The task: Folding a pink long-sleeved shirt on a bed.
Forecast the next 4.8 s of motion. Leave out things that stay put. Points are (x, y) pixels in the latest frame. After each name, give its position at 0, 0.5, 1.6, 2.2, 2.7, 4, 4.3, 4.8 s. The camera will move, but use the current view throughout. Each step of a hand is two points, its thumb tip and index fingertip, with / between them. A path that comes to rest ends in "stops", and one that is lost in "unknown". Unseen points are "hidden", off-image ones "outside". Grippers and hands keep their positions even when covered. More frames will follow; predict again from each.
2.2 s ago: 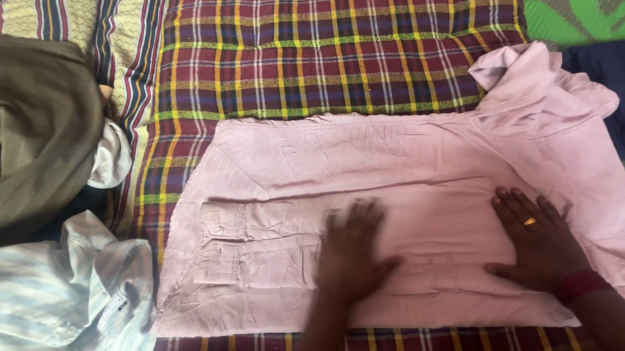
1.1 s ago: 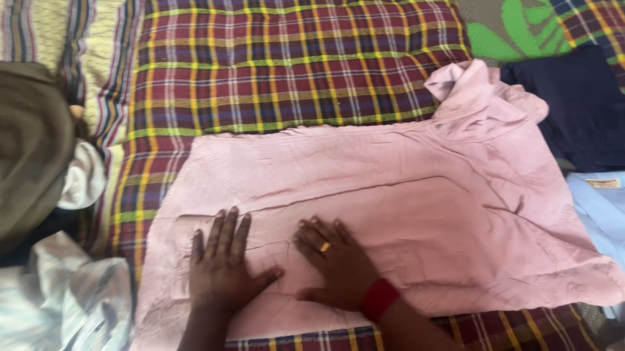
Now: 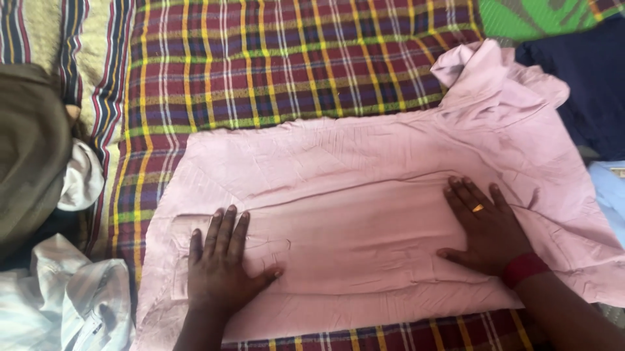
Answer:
pink long-sleeved shirt: (381, 214) (381, 214) (371, 210) (395, 232) (380, 253) (385, 245) (384, 266) (391, 259)
left hand: (282, 269)/(245, 207) (467, 255)/(438, 209) (249, 160)/(239, 124) (216, 175)/(210, 167) (215, 282)/(216, 275) (235, 288)/(229, 253) (320, 310)/(288, 250) (375, 269)/(383, 244)
right hand: (438, 251)/(450, 186) (438, 249)/(446, 190) (480, 131)/(474, 92) (550, 133)/(555, 126) (513, 288)/(514, 266) (406, 277)/(405, 268) (346, 329)/(344, 320) (521, 210)/(516, 180)

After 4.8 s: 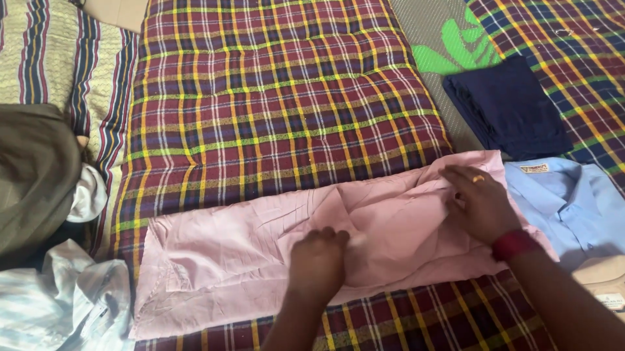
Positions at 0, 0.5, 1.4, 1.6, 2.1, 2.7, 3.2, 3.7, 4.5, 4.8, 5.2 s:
left hand: (338, 258)/(343, 237) (164, 282)/(169, 253) (232, 281)/(218, 274) (204, 259)/(202, 254) (235, 288)/(234, 263) (232, 261)/(216, 235) (252, 270)/(243, 223) (234, 276)/(212, 237) (203, 261)/(200, 250) (206, 256)/(188, 236) (218, 269)/(203, 258)
right hand: (446, 200)/(440, 177) (494, 206)/(489, 196) (492, 192)/(489, 192) (481, 193)/(476, 191) (443, 228)/(444, 221) (425, 250)/(422, 238) (424, 253)/(412, 235) (432, 241)/(422, 222) (432, 247)/(412, 219) (430, 249)/(411, 222) (424, 253)/(409, 223)

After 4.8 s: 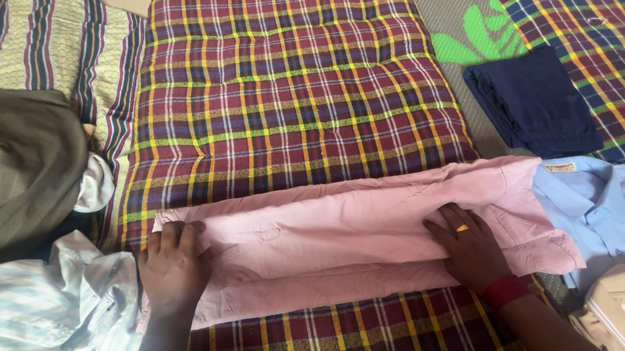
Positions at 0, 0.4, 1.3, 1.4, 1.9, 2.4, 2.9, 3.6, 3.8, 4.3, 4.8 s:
pink long-sleeved shirt: (356, 242) (354, 241) (349, 235) (344, 235) (351, 235) (361, 235) (354, 234) stops
left hand: (215, 251)/(197, 230) (228, 264)/(213, 253) (414, 270)/(421, 246) (452, 268)/(454, 247) (443, 278)/(444, 270) (439, 290)/(447, 281) (275, 257)/(251, 212) (337, 244)/(315, 200) (336, 250)/(317, 206) (277, 259)/(251, 208) (405, 263)/(385, 210)
right hand: (447, 249)/(428, 221) (441, 254)/(427, 222) (458, 178)/(456, 170) (452, 178)/(452, 172) (452, 168)/(453, 167) (442, 182)/(438, 167) (414, 237)/(424, 190) (362, 264)/(366, 211) (360, 271)/(361, 213) (399, 238)/(423, 191) (399, 244)/(426, 192)

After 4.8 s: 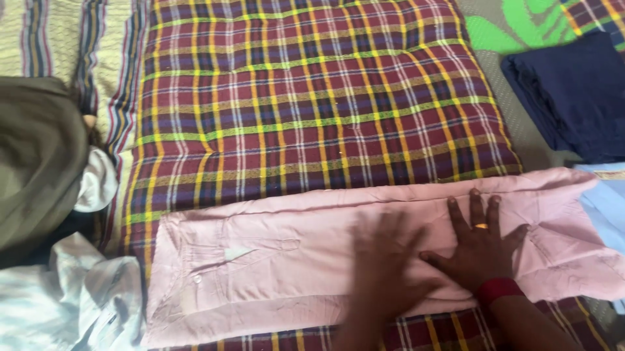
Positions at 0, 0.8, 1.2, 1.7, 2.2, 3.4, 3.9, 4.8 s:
left hand: (434, 284)/(413, 224) (274, 256)/(251, 214) (275, 259)/(249, 211) (276, 260)/(252, 211) (275, 260)/(251, 212) (439, 260)/(419, 211) (282, 250)/(256, 207) (280, 256)/(251, 207)
right hand: (423, 256)/(455, 200) (422, 254)/(450, 198) (309, 281)/(317, 225) (447, 234)/(483, 189) (326, 264)/(346, 212) (426, 262)/(452, 198) (426, 263)/(451, 200) (370, 258)/(387, 203)

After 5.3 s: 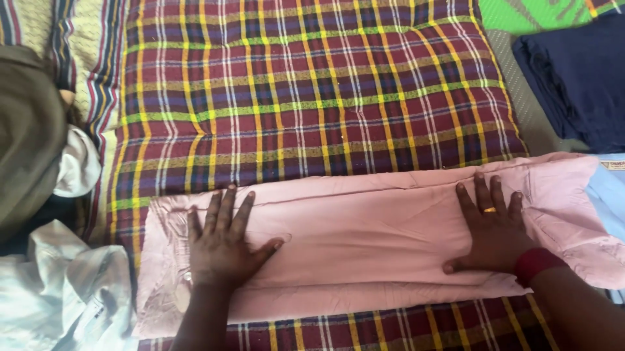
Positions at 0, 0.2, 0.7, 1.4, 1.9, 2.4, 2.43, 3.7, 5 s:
left hand: (281, 241)/(250, 189) (281, 241)/(251, 190) (446, 254)/(432, 206) (272, 228)/(234, 189) (419, 253)/(390, 204) (261, 229)/(222, 190) (260, 229)/(222, 190) (419, 241)/(390, 190) (422, 270)/(391, 219)

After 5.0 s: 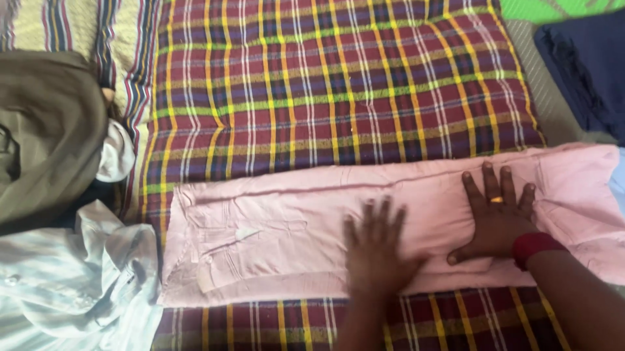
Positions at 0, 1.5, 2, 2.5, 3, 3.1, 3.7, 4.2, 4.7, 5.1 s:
left hand: (431, 256)/(402, 206) (292, 202)/(253, 168) (428, 246)/(404, 197) (291, 241)/(257, 197) (287, 267)/(252, 193) stops
right hand: (453, 261)/(467, 175) (450, 262)/(465, 174) (449, 260)/(465, 172) (452, 261)/(468, 174) (448, 239)/(466, 169) (407, 232)/(428, 169) (424, 211)/(451, 163) (376, 214)/(395, 166) (414, 207)/(435, 158) (413, 203)/(442, 147)

